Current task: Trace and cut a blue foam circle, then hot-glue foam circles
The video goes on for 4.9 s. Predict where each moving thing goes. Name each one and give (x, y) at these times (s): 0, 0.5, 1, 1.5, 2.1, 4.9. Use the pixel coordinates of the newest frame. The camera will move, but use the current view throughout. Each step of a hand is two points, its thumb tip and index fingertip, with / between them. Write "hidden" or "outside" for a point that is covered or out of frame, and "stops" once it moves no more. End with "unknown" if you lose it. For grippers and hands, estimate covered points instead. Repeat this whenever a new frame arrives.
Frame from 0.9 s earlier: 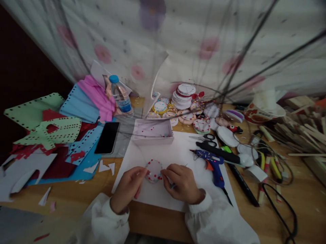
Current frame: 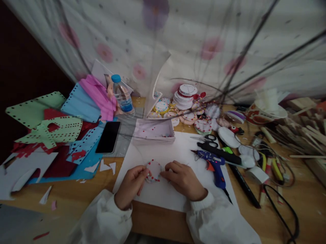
left hand: (151, 168)/(149, 177) (150, 167)/(149, 177) (147, 179)/(151, 159) (152, 177)/(153, 163) (153, 175)/(153, 164) (106, 182)/(101, 180)
right hand: (167, 174)/(161, 175) (168, 174)/(162, 176) (165, 178)/(159, 180) (164, 179)/(159, 180) (162, 179)/(159, 179) (162, 195)/(164, 173)

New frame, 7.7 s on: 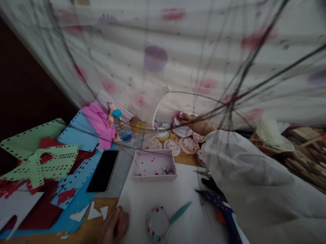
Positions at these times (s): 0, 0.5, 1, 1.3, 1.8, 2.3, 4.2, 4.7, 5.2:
white disc with red decorations: (157, 224) (157, 224) (157, 224) (157, 224) (157, 224) (157, 224) (172, 216) (170, 214) (169, 216)
plain white circle: (186, 117) (185, 117) (184, 118) (182, 119) (184, 116) (201, 204) (141, 226) stops
green punched sheet with large cutout: (51, 161) (51, 161) (51, 161) (51, 161) (51, 161) (51, 161) hidden hidden (109, 219)
left hand: (119, 208)/(118, 230) (122, 208)/(119, 229) (123, 208)/(119, 228) (126, 212)/(120, 226) (124, 210)/(120, 230) (131, 224)/(128, 218) unknown

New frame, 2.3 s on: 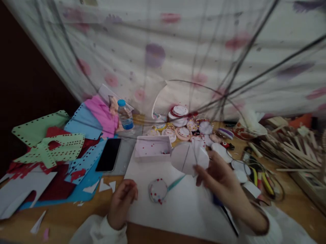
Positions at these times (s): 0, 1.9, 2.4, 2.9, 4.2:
white disc with red decorations: (158, 190) (169, 183) (168, 183) (167, 184) (168, 176)
plain white circle: (190, 158) (144, 192) stops
green punched sheet with large cutout: (60, 148) hidden hidden (115, 196) hidden
right hand: (195, 168)/(197, 161) (178, 180)/(177, 173) (176, 186)/(173, 173) (177, 194)/(168, 180) (174, 185)/(169, 174)

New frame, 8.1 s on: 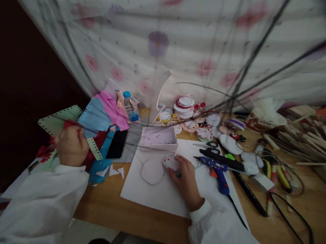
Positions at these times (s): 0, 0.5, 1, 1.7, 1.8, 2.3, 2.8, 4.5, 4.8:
white disc with red decorations: (172, 163) (176, 162) (161, 175) (168, 180) stops
teal tweezers: hidden hidden (190, 170) (190, 173) (189, 179) (201, 177) stops
small blue punched foam piece: hidden (155, 172) (155, 185) (160, 180) (158, 179) (164, 180) (168, 175) (171, 174) (171, 174)
black pen: (250, 193) (250, 193) (250, 193) (250, 193) (250, 193) (250, 193) (250, 193) hidden (222, 186)
right hand: (171, 168)/(175, 159) (177, 170)/(184, 160) (165, 188)/(162, 171) (185, 196)/(179, 179) (188, 201)/(181, 185) (188, 203)/(177, 191) (185, 204)/(175, 189) unknown

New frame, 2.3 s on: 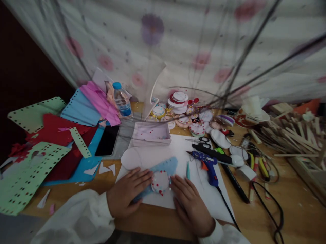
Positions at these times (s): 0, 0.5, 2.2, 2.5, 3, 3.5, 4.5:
small blue punched foam piece: (157, 176) (161, 171) (164, 170) (164, 170) (164, 170) (165, 176) (166, 174)
black pen: (235, 183) (235, 183) hidden (212, 179) (200, 177) (202, 189) (210, 201)
left hand: (140, 198)/(156, 181) (148, 189)/(154, 172) (152, 187)/(158, 170) (151, 187)/(158, 171) (149, 192)/(157, 178) (159, 187)/(159, 172) (156, 184)/(157, 169)

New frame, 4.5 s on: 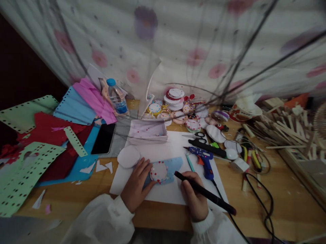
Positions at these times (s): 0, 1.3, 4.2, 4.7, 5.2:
black pen: (205, 193) (185, 230) (186, 219) outside (219, 191)
left hand: (153, 180)/(154, 165) (153, 221)/(154, 204) (177, 230)/(165, 222) outside (133, 210)/(131, 205)
right hand: (185, 181)/(183, 176) (181, 239)/(174, 213) unknown

